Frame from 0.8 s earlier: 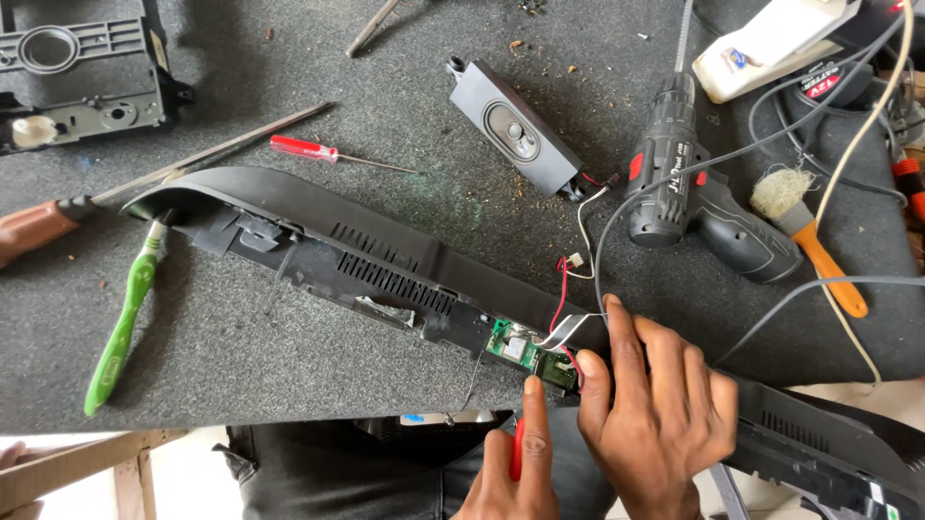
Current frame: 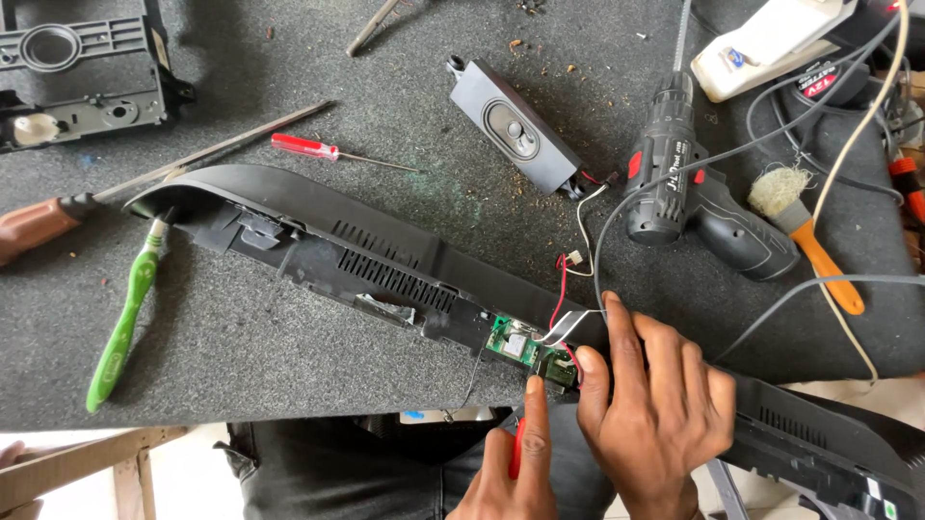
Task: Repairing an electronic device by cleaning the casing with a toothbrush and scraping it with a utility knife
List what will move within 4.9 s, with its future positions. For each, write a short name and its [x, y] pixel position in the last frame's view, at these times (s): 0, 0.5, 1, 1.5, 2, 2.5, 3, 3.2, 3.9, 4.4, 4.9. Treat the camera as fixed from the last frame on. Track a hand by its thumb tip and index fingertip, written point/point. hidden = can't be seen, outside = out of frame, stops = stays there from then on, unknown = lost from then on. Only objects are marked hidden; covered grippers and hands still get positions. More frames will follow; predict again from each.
red utility knife: [519, 438] [478, 445] [485, 433] [494, 352] [493, 340] [493, 339] [492, 340] [493, 342] [492, 342] [500, 334] [499, 338]
left hand: [500, 444]/[530, 379] [485, 460]/[478, 401] [514, 447]/[496, 401] [509, 378]/[494, 360] [510, 364]/[482, 347] stops
right hand: [584, 355]/[611, 292] [627, 369]/[623, 322] [553, 415]/[563, 377] [553, 398]/[569, 367] [552, 392]/[571, 358] [550, 397]/[566, 358] [554, 394]/[563, 362] [555, 396]/[563, 365] [544, 396]/[563, 356] [545, 395]/[566, 355] [546, 405]/[564, 362]

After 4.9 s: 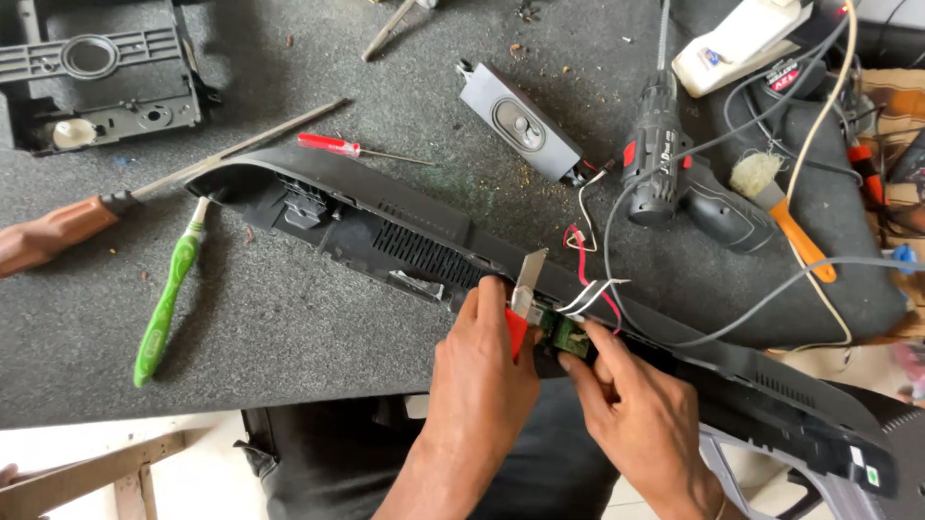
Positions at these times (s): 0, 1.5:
red utility knife: [520, 306] [517, 415]
long black plastic casing: [502, 269] [449, 253]
left hand: [531, 335]/[508, 317] [548, 429]/[535, 405]
right hand: [566, 366]/[581, 325] [596, 291]/[594, 272]

